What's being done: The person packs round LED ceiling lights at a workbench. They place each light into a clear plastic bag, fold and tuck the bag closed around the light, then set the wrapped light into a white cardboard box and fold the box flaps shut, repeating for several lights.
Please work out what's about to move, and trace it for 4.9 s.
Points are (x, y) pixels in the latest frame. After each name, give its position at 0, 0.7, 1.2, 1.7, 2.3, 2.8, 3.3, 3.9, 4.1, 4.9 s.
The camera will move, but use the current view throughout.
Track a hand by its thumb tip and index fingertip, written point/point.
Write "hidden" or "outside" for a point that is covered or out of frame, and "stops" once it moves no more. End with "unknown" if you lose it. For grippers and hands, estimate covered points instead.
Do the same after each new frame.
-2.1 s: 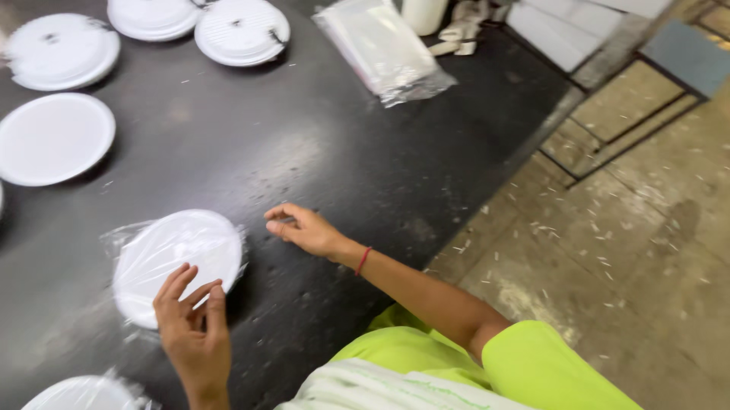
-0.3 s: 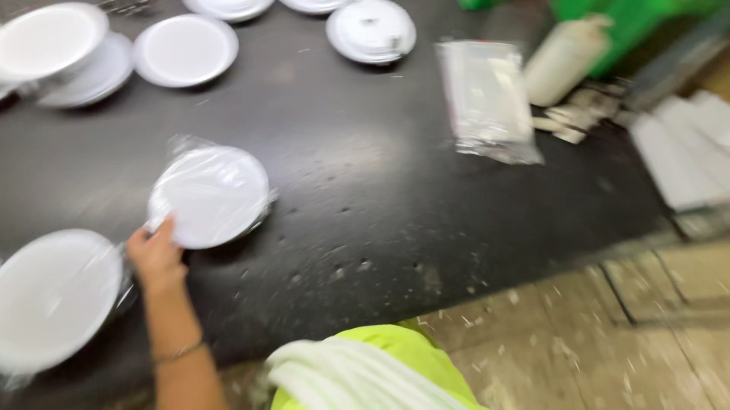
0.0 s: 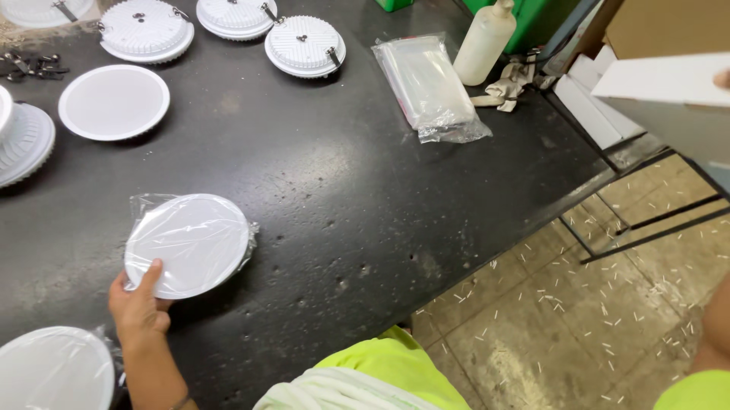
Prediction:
round LED light in a clear bag: (188, 245) (198, 245) (196, 246) (159, 308) (311, 235) (286, 274) (286, 274) hidden hidden hidden
white cardboard box: (673, 108) (703, 51) (587, 115) (341, 194) (312, 249) (311, 250) (282, 255) (312, 258) (310, 257) (249, 167)
left hand: (158, 261)/(137, 259) (167, 265)/(151, 259) (168, 269)/(159, 264) (99, 346)/(97, 317) (312, 283)/(328, 253) (264, 286)/(226, 269) (104, 193)/(79, 193) (242, 314)/(244, 286) (306, 359)/(269, 305) (162, 171)/(124, 155)
right hand: (655, 59)/(665, 42) (633, 98)/(638, 92) (537, 160)/(539, 157) (325, 267)/(313, 246) (345, 187)/(328, 193) (330, 187)/(326, 174) (299, 105)/(302, 90) (382, 211)/(361, 202) (408, 274)/(369, 228) (315, 104)/(308, 76)

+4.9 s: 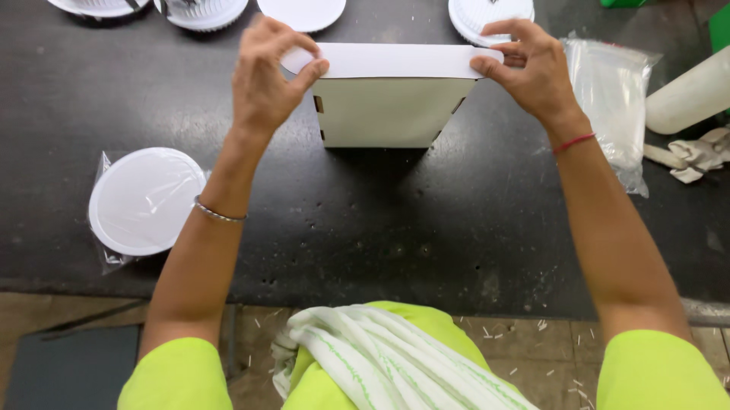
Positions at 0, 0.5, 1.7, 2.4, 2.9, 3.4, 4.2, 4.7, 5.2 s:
white cardboard box: (390, 97) (393, 85) (391, 90) (385, 163) outside outside hidden hidden hidden
left hand: (325, 67)/(308, 41) (321, 7)/(317, 16) (328, 65)/(315, 57) (328, 200)/(300, 174) outside outside unknown
right hand: (474, 67)/(482, 39) (494, 27)/(492, 20) (467, 76)/(472, 69) (459, 137)/(435, 141) (108, 156)/(95, 95) (119, 184)/(115, 165) (238, 238)/(238, 229) (566, 225)/(572, 214) outside

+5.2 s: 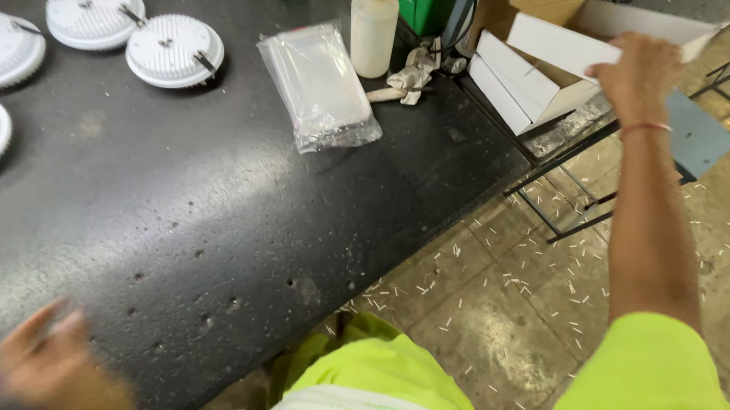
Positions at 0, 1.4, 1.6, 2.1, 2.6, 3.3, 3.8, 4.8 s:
round LED light in a clear bag: outside outside outside outside outside (118, 299) (118, 299) hidden
white cardboard box: (599, 43) (326, 203) (250, 207) (142, 279) (71, 316) (71, 316) (60, 323) (97, 307)
right hand: (586, 69)/(606, 55) (364, 215)/(380, 190) (294, 224)/(311, 199) (133, 339)/(135, 311) (104, 333)/(116, 312) (143, 235)/(141, 216) (97, 148)/(78, 114) (225, 313)/(186, 273)

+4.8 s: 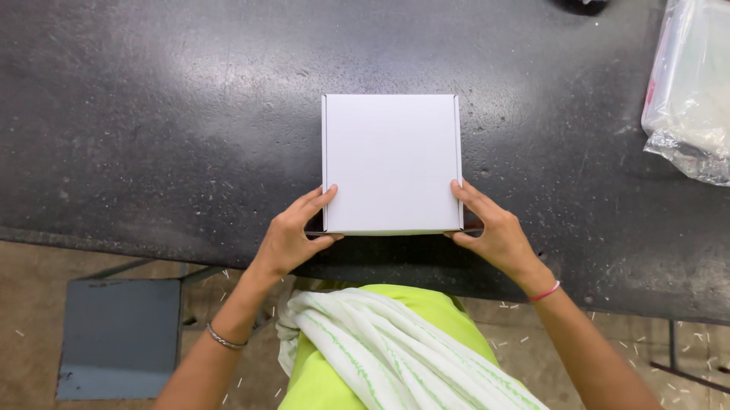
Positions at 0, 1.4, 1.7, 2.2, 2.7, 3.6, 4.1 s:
white cardboard box: (391, 164) (405, 47) (408, 49) (404, 44) (402, 30) (402, 65) (319, 162)
left hand: (338, 237)/(335, 186) outside outside outside outside (299, 82)/(277, 50) (317, 199)/(302, 189)
right hand: (451, 236)/(452, 182) outside outside outside (515, 5)/outside (466, 104)/(498, 29) (368, 205)/(352, 183)

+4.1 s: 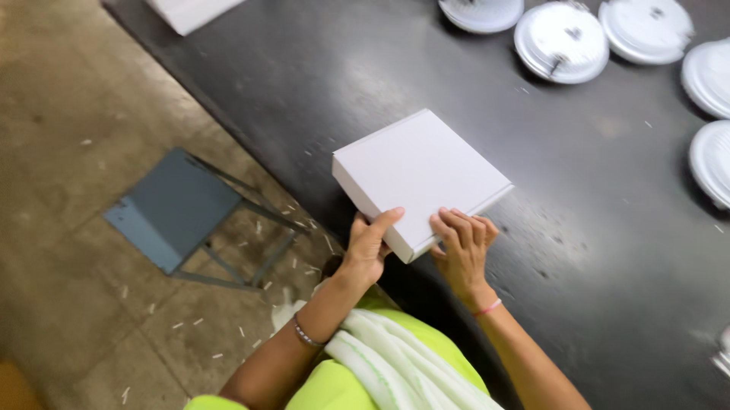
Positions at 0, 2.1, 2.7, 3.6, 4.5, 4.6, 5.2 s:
clear plastic bag: hidden hidden hidden hidden (686, 388) (675, 399) outside
right hand: (426, 242)/(430, 215) (431, 273)/(435, 263) (721, 371)/outside outside (674, 398)/(667, 399) outside outside

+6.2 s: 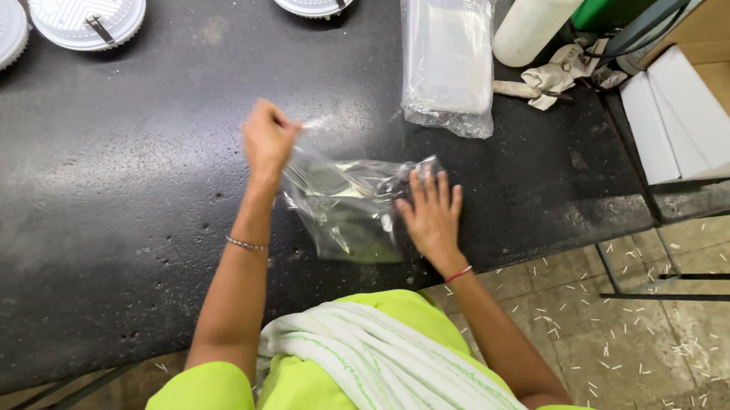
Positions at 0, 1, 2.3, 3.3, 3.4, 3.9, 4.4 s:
clear plastic bag: (336, 199) (314, 153) (231, 209) (29, 177) (62, 213) (77, 255) (78, 254)
clear plastic bag: (394, 199) (386, 160) (381, 128) stops
pack of clear plastic bags: (448, 63) (445, 73) (433, 80) stops
round white LED light: (88, 17) (88, 17) (88, 17) (88, 17) (88, 17) (88, 17) (131, 36)
left hand: (300, 121)/(286, 126) (420, 110)/(415, 91) (65, 162)/(85, 168) outside (27, 286)/(18, 259) (99, 289)/(87, 261) (95, 277)/(83, 247)
right hand: (400, 201)/(418, 170) (376, 131)/(379, 116) (195, 103)/(205, 118) (73, 147)/outside (137, 193)/(68, 178) (159, 31)/(170, 16) (208, 47)/(203, 37)

